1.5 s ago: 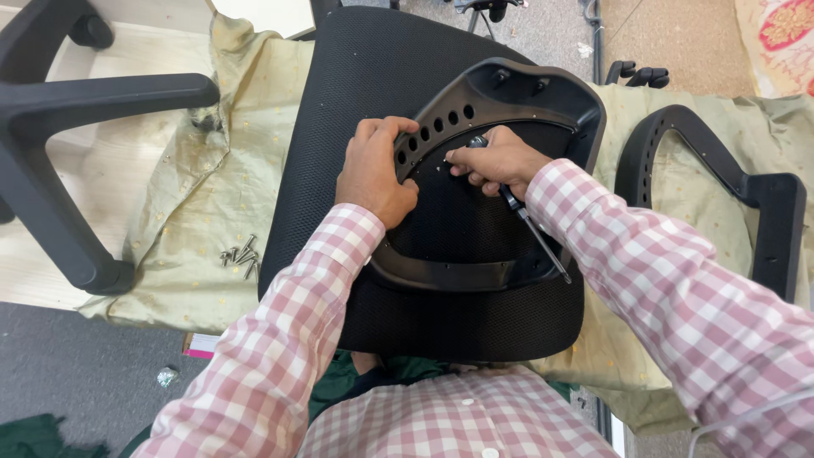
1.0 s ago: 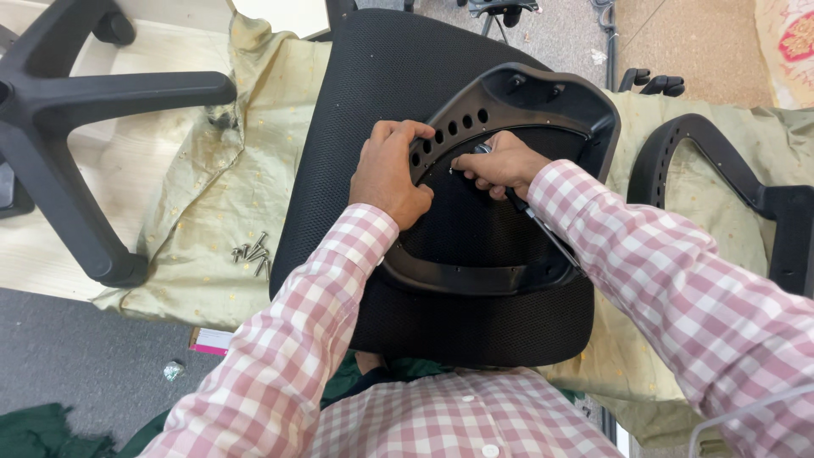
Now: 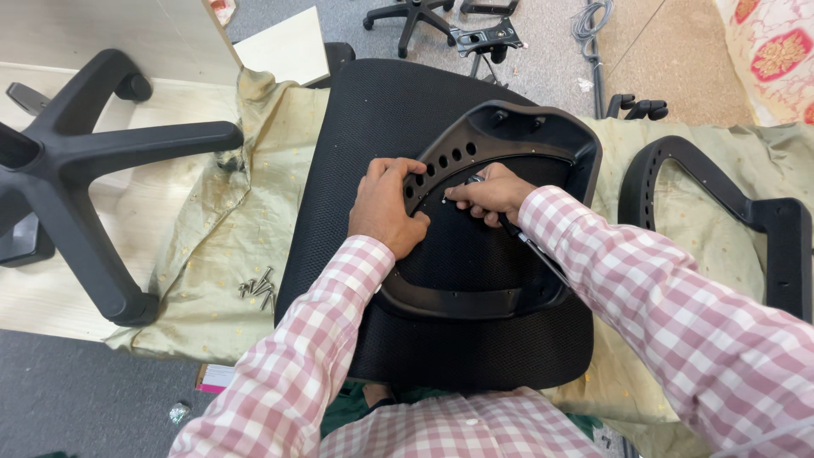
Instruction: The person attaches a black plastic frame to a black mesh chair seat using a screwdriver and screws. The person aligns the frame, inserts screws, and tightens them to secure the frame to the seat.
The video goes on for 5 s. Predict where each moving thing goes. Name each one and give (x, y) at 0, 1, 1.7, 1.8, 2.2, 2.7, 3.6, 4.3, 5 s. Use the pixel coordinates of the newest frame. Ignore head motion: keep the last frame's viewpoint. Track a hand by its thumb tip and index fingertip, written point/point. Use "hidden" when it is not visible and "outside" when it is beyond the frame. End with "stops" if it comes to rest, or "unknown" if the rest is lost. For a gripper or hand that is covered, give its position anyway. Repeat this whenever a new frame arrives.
black-handled screwdriver: (511, 226) (541, 236) (541, 277) (546, 263) (550, 249) (611, 198) (569, 123) (558, 103) (555, 101)
left hand: (423, 223)/(422, 173) (420, 220)/(430, 164) (433, 221)/(423, 156) (432, 219)/(421, 155) (427, 208)/(422, 165) (436, 183)/(401, 169) (443, 178)/(407, 170) stops
right hand: (447, 194)/(463, 200) (531, 149)/(526, 166) (620, 244)/(575, 248) (626, 236)/(581, 246) (623, 216)/(595, 238) (686, 174)/(677, 177) (590, 88)/(602, 85) (572, 62)/(589, 56) (573, 70)/(633, 30)

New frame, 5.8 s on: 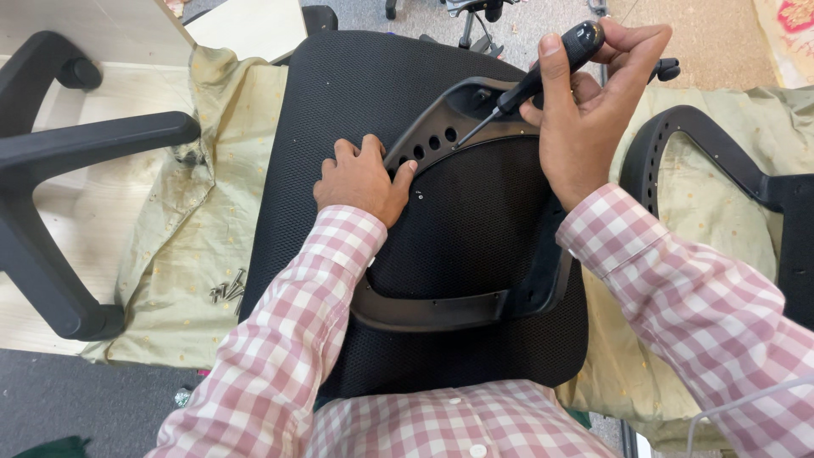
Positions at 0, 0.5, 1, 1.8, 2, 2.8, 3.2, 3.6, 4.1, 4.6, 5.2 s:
black-handled screwdriver: (528, 87) (517, 74) (522, 80) (522, 84) (519, 85) (508, 83) (501, 93) (501, 84) (506, 76) (502, 96) (511, 90)
left hand: (412, 167)/(376, 158) (412, 168)/(376, 159) (412, 168)/(376, 158) (419, 181)/(376, 159) (418, 188)/(375, 158) stops
right hand: (550, 44)/(602, 37) (530, 33)/(574, 5) (564, 22)/(571, 20) (567, 23)/(582, 30) (550, 10)/(570, 27) (541, 35)/(551, 24) (528, 24)/(545, 30) (543, 28)/(546, 25) (547, 32)/(535, 20) (533, 18)/(532, 25) (526, 73)/(536, 36)

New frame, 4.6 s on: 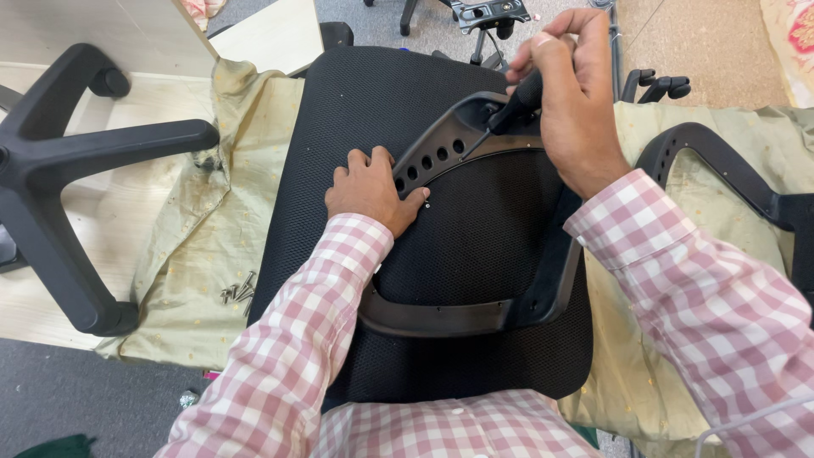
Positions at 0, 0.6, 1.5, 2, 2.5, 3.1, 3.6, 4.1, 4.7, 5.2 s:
black-handled screwdriver: (514, 107) (522, 101) (517, 110) (520, 107) (526, 108) (520, 103) (518, 108) (517, 115) (526, 125) (521, 119)
right hand: (545, 33)/(544, 39) (537, 85)/(546, 50) (514, 51)/(537, 64) (514, 117)/(517, 76) (529, 107)/(545, 80) (524, 106)/(524, 74) (520, 107)/(513, 83) (513, 124)/(504, 96) (515, 133)/(524, 90) (521, 133)/(514, 88)

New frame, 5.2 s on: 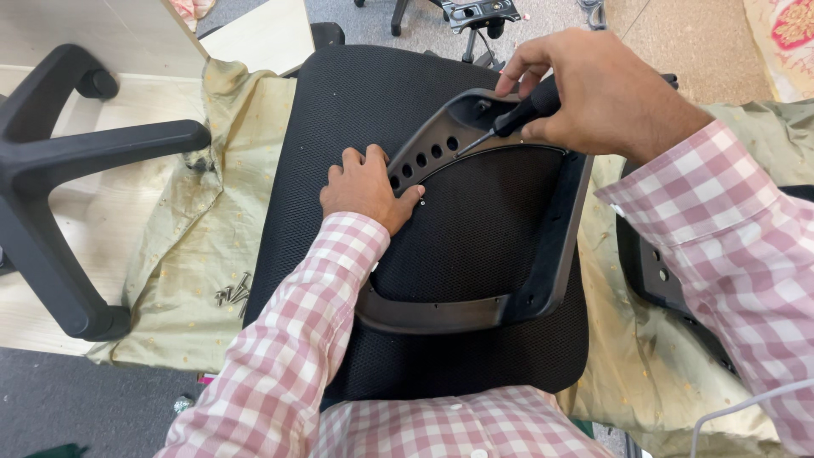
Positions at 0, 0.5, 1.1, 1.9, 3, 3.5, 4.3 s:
black-handled screwdriver: (515, 118) (511, 121) (515, 125) (528, 188) (536, 190) (490, 160) (484, 161)
right hand: (515, 133)/(508, 87) (509, 139)/(499, 91) (524, 139)/(520, 108) (515, 205)/(526, 189) (506, 190)/(510, 189) (458, 171)/(470, 165) (459, 162)/(467, 159)

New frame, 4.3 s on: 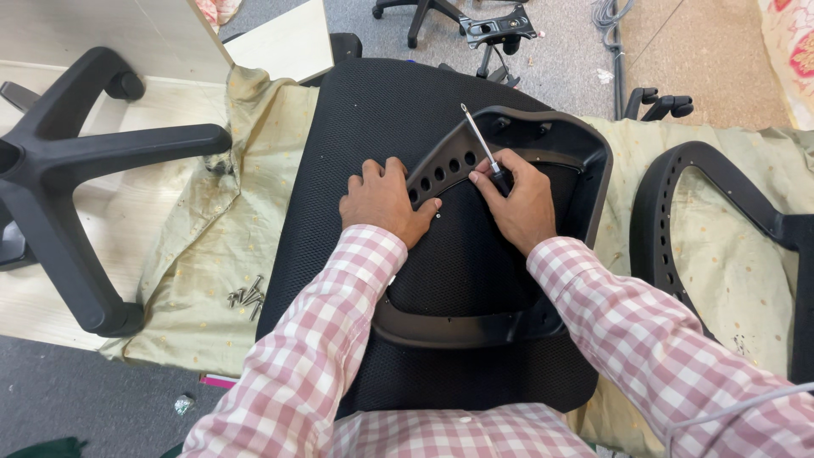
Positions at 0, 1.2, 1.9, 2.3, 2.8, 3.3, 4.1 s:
black-handled screwdriver: (497, 176) (513, 197) (494, 208) (493, 211) stops
left hand: (436, 207)/(397, 180) (433, 208)/(396, 179) (440, 206)/(414, 166) (439, 206)/(412, 166) (437, 210)/(411, 171) (438, 211)/(409, 173) (432, 214)/(400, 176)

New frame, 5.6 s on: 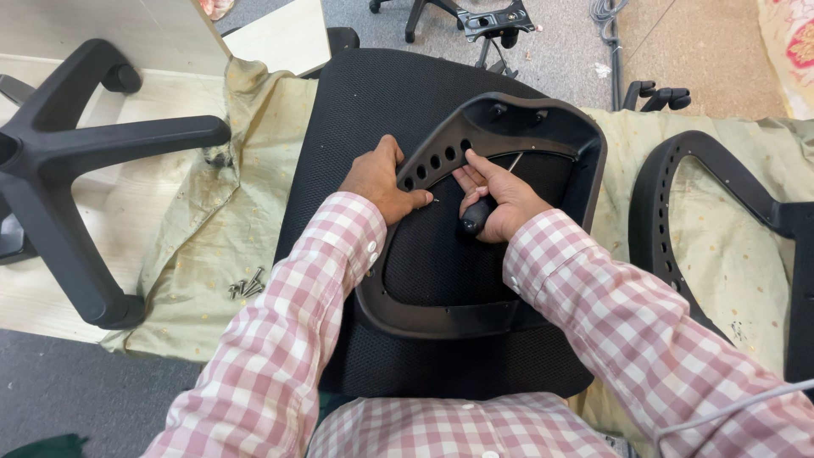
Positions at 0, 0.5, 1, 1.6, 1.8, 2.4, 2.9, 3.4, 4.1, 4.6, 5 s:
left hand: (430, 200)/(400, 169) (428, 199)/(396, 167) (429, 198)/(399, 164) (470, 159)/(463, 154) (467, 156)/(460, 148) (470, 167)/(456, 152) (461, 157)/(457, 154) (459, 161)/(457, 153) (458, 165)/(458, 160) (461, 165)/(462, 153) (458, 170)/(456, 149)
right hand: (468, 152)/(461, 162) (469, 156)/(467, 162) (464, 160)/(464, 161) (478, 168)/(470, 174) (480, 169)/(462, 174) (479, 166)/(476, 176) (480, 165)/(478, 174) (480, 166)/(465, 171) (483, 168)/(468, 167) (482, 168)/(469, 172) (479, 169)/(478, 177)

